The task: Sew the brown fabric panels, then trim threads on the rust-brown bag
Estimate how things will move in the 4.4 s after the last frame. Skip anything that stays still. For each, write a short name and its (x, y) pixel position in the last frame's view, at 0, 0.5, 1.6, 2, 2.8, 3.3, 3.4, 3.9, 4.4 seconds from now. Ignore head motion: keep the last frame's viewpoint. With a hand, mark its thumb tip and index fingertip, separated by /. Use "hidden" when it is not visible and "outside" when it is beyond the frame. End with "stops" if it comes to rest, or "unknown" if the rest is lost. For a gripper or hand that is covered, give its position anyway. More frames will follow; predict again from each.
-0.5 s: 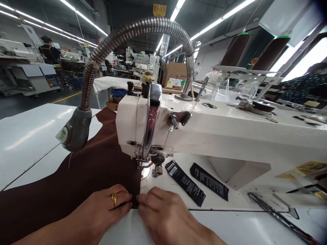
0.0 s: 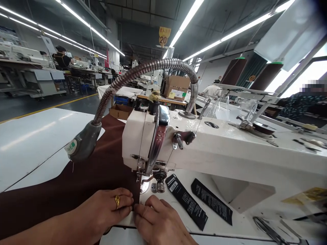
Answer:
brown fabric panel: (89, 176) (90, 170) (78, 177) (74, 179) (67, 187) stops
left hand: (123, 216)/(139, 217) (129, 186)/(138, 190) unknown
right hand: (140, 218)/(135, 219) (150, 210)/(135, 196) (148, 214)/(137, 211) (134, 228)/(139, 214) (137, 220)/(138, 223) (137, 224)/(137, 235) (138, 223)/(136, 233) (138, 224)/(136, 231) (137, 221)/(134, 231)

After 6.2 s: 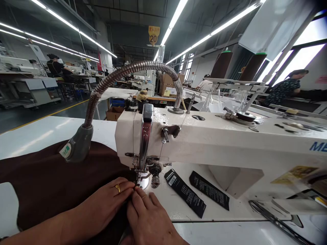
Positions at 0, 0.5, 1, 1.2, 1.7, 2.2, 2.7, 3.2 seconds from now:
brown fabric panel: (69, 184) (68, 187) (65, 195) (52, 198) (67, 219) (65, 223) (67, 222) (62, 224)
left hand: (122, 199)/(137, 194) (126, 197)/(139, 188) (129, 194)/(140, 188) (130, 187)/(138, 183) outside outside outside outside
right hand: (118, 233)/(125, 201) (122, 235)/(127, 196) (127, 228)/(131, 199) (130, 221)/(134, 195) outside outside outside outside

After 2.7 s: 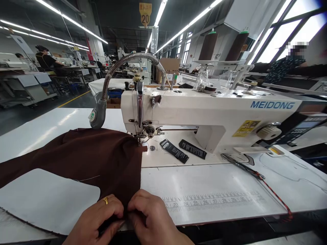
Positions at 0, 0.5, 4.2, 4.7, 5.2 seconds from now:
brown fabric panel: (100, 160) (97, 160) hidden (103, 143) (104, 132)
left hand: (120, 216)/(119, 222) (123, 211)/(117, 216) unknown
right hand: (135, 214)/(127, 217) (136, 215)/(133, 209) unknown

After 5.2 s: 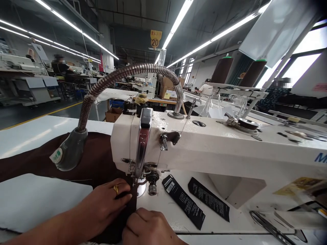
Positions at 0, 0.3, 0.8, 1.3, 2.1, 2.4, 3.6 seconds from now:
brown fabric panel: (84, 163) (89, 155) (91, 152) (93, 151) (61, 146) (57, 146) (66, 145)
left hand: (122, 202)/(135, 198) (124, 196)/(130, 198) (118, 215)/(133, 216) unknown
right hand: outside (139, 210)/(133, 220) (147, 223)/(137, 226) (136, 220)/(132, 216) (144, 212)/(132, 205) stops

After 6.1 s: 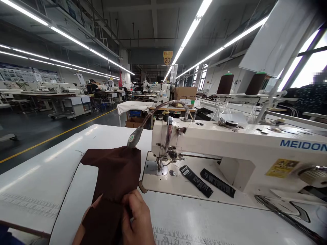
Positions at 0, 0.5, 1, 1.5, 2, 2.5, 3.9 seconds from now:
brown fabric panel: (112, 187) (113, 186) (112, 190) (118, 190) (123, 191) (123, 191) (119, 194)
right hand: (127, 207)/(123, 211) (129, 206)/(125, 211) (143, 204)/(138, 207) (137, 207)/(134, 198) (143, 208)/(141, 219) (136, 219)/(136, 225) unknown

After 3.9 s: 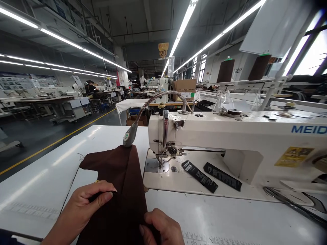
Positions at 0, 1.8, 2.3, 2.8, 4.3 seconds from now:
brown fabric panel: (117, 196) (114, 169) (123, 166) (122, 164) (127, 166)
left hand: (113, 194)/(114, 192) (160, 168)/(160, 173) (159, 166)/(158, 169) (157, 163)/(157, 165) (156, 185)/(162, 185)

